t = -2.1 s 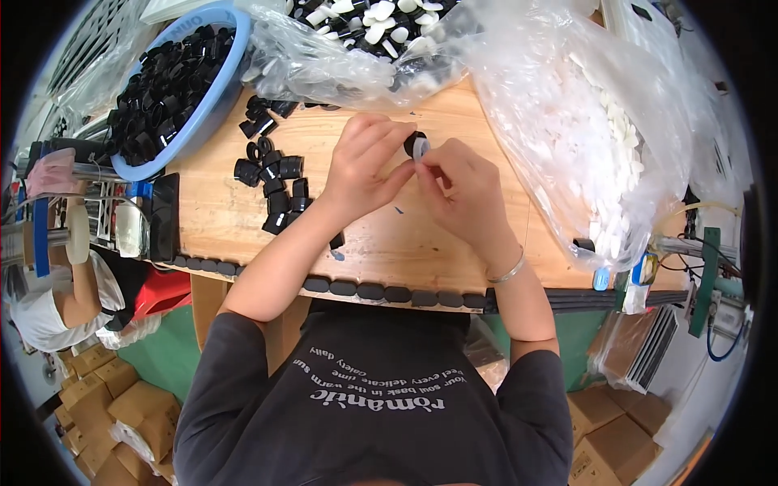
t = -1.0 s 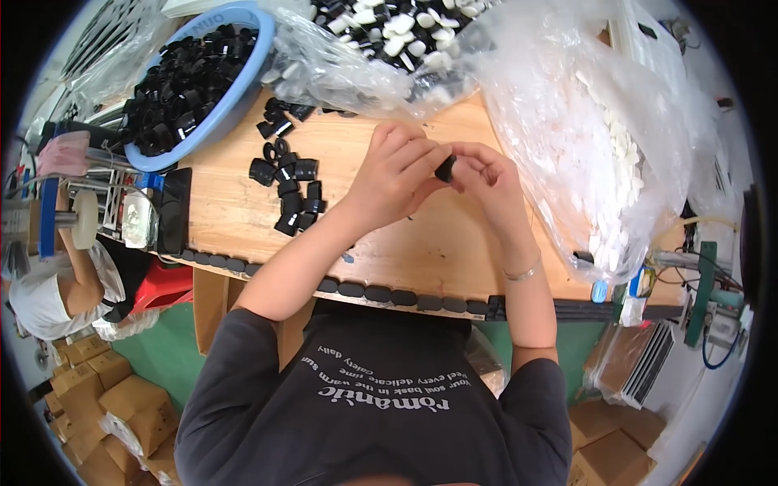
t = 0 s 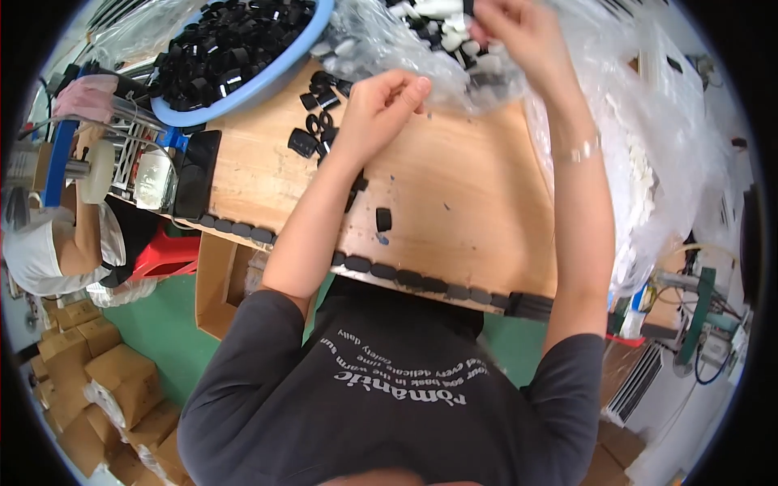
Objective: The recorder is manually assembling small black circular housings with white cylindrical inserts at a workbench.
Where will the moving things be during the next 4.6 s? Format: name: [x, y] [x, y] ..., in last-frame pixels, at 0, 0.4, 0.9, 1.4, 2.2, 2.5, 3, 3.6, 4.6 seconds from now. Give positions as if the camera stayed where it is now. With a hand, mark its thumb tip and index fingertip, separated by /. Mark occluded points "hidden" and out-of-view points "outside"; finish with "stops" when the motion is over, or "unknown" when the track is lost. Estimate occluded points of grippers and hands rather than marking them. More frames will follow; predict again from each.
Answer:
black oval housing: [384, 220] [384, 220] [438, 210] [451, 206] [480, 164] [468, 155] [469, 164] [477, 159] [478, 151]
white insert: hidden hidden hidden hidden hidden [483, 158] [484, 174] [491, 168] [493, 154]
left hand: [424, 89]/[425, 94] [375, 217]/[404, 189] [428, 211]/[437, 203] [440, 214]/[453, 197] [470, 175]/[476, 156] [465, 166]/[473, 147] [459, 174]/[472, 158] [460, 158]/[462, 153] [461, 152]/[460, 152]
right hand: [471, 8]/[469, 10] [627, 131]/[629, 125] [591, 176]/[591, 169] [633, 220]/[636, 214] [587, 171]/[585, 161] [496, 172]/[491, 160] [477, 179]/[475, 166] [479, 167]/[468, 158] [480, 160]/[486, 134]

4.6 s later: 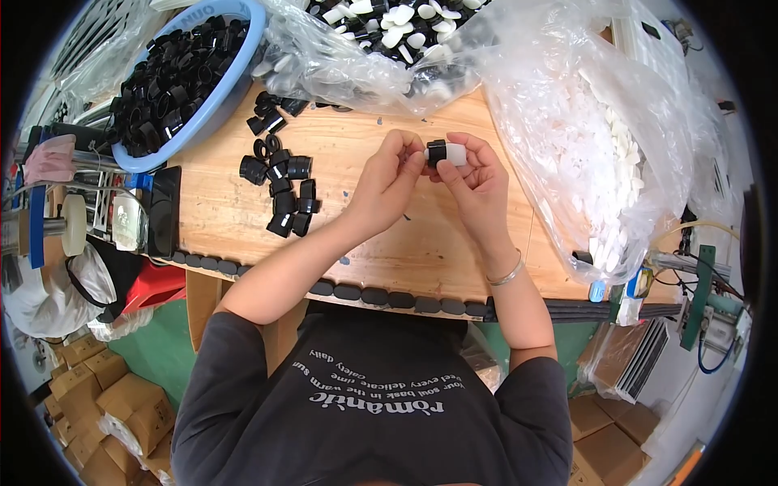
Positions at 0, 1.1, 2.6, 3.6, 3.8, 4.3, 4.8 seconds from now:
black oval housing: [436, 153] [443, 161] [441, 166] [434, 173] [434, 172] [439, 166] [411, 150]
white insert: [455, 154] [455, 159] [422, 165] [435, 172] [434, 172] [440, 164] [410, 149]
left hand: [419, 156]/[418, 155] [420, 166]/[418, 163] [414, 174]/[420, 164] [414, 172]/[429, 162] [415, 175]/[430, 166] [422, 179]/[435, 143] [411, 164]/[414, 129]
right hand: [440, 162]/[446, 132] [440, 172]/[439, 149] [437, 179]/[444, 152] [432, 185]/[438, 159] [432, 182]/[440, 159] [436, 177]/[449, 160] [570, 186]/[572, 176]

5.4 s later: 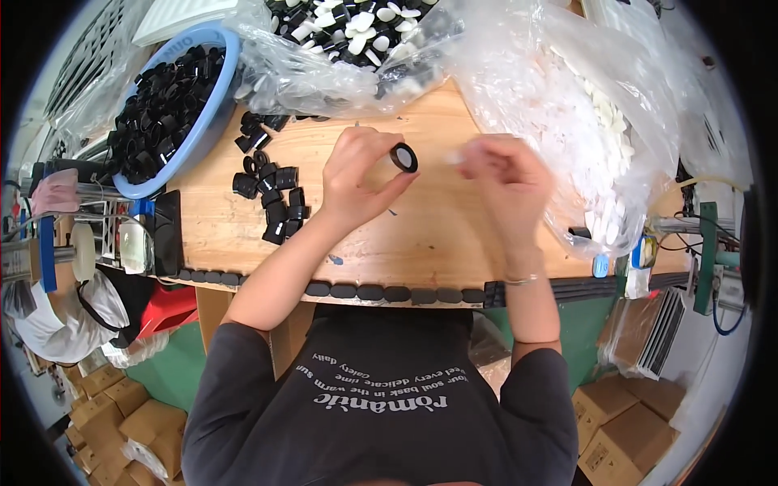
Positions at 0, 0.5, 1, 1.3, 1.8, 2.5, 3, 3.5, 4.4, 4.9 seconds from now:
black oval housing: [404, 158] [405, 156] [405, 159] [402, 157] [407, 163] [409, 165] [409, 166] [410, 168] stops
small translucent plastic piece: [455, 157] [418, 156] [417, 157] [409, 159] hidden hidden hidden hidden hidden hidden
left hand: [406, 170]/[400, 138] [406, 171]/[398, 138] [404, 174]/[398, 141] [400, 173]/[395, 140] [405, 175]/[403, 141] [407, 177]/[405, 144] [402, 176]/[405, 142] [406, 180]/[408, 145] [411, 182]/[409, 148] [417, 186]/[412, 149]
right hand: [476, 150]/[481, 139] [418, 159]/[430, 155] [415, 162]/[428, 162] [412, 168]/[420, 170] [410, 173]/[406, 149] [412, 174]/[406, 152] [413, 172]/[408, 154] [417, 177]/[411, 157] [410, 175]/[405, 158] [412, 171]/[408, 155]

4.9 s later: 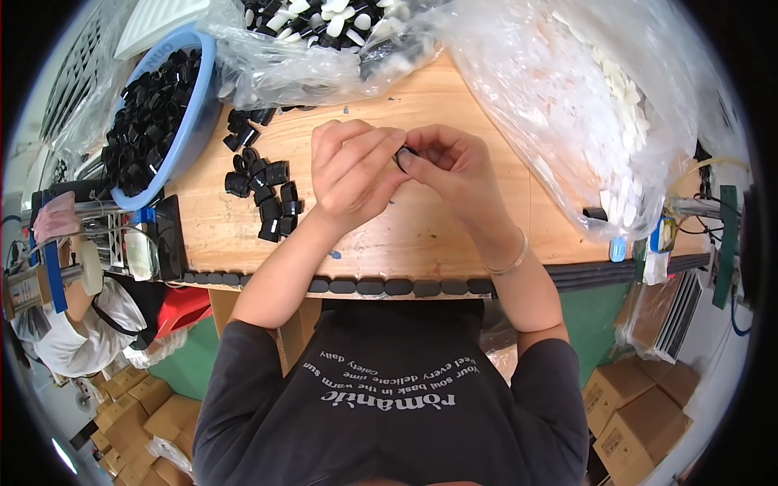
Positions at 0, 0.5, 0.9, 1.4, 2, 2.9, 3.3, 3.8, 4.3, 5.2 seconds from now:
black oval housing: [405, 159] [402, 155] [395, 132] [426, 128] [423, 137] [419, 149] [407, 134] [409, 142] [398, 122] [420, 120]
white insert: [397, 147] [395, 138] [393, 131] hidden hidden hidden hidden hidden [392, 123] [395, 121]
left hand: [411, 174]/[399, 135] [405, 168]/[398, 133] [399, 149]/[388, 112] [432, 145]/[409, 128] [427, 121]/[422, 103] [421, 158]/[418, 131] [407, 153]/[403, 114] [408, 159]/[406, 120] [403, 144]/[397, 105] [375, 120]/[380, 121]
right hand: [403, 158]/[399, 140] [401, 154]/[399, 142] [541, 103]/[535, 92] [465, 113]/[469, 116] [423, 108]/[430, 108] [422, 136]/[421, 130] [408, 132]/[401, 111] [405, 139]/[401, 133] [424, 127]/[410, 111] [423, 126]/[418, 109]

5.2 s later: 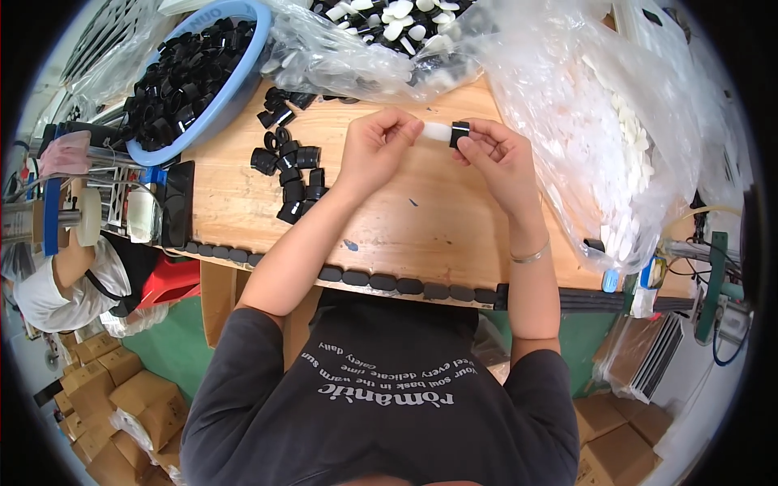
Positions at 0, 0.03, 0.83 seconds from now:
left hand: [418, 126]/[421, 129] [419, 127]/[421, 129] [302, 108]/[284, 101]
right hand: [462, 141]/[459, 125] [462, 141]/[458, 124] [523, 134]/[519, 121]

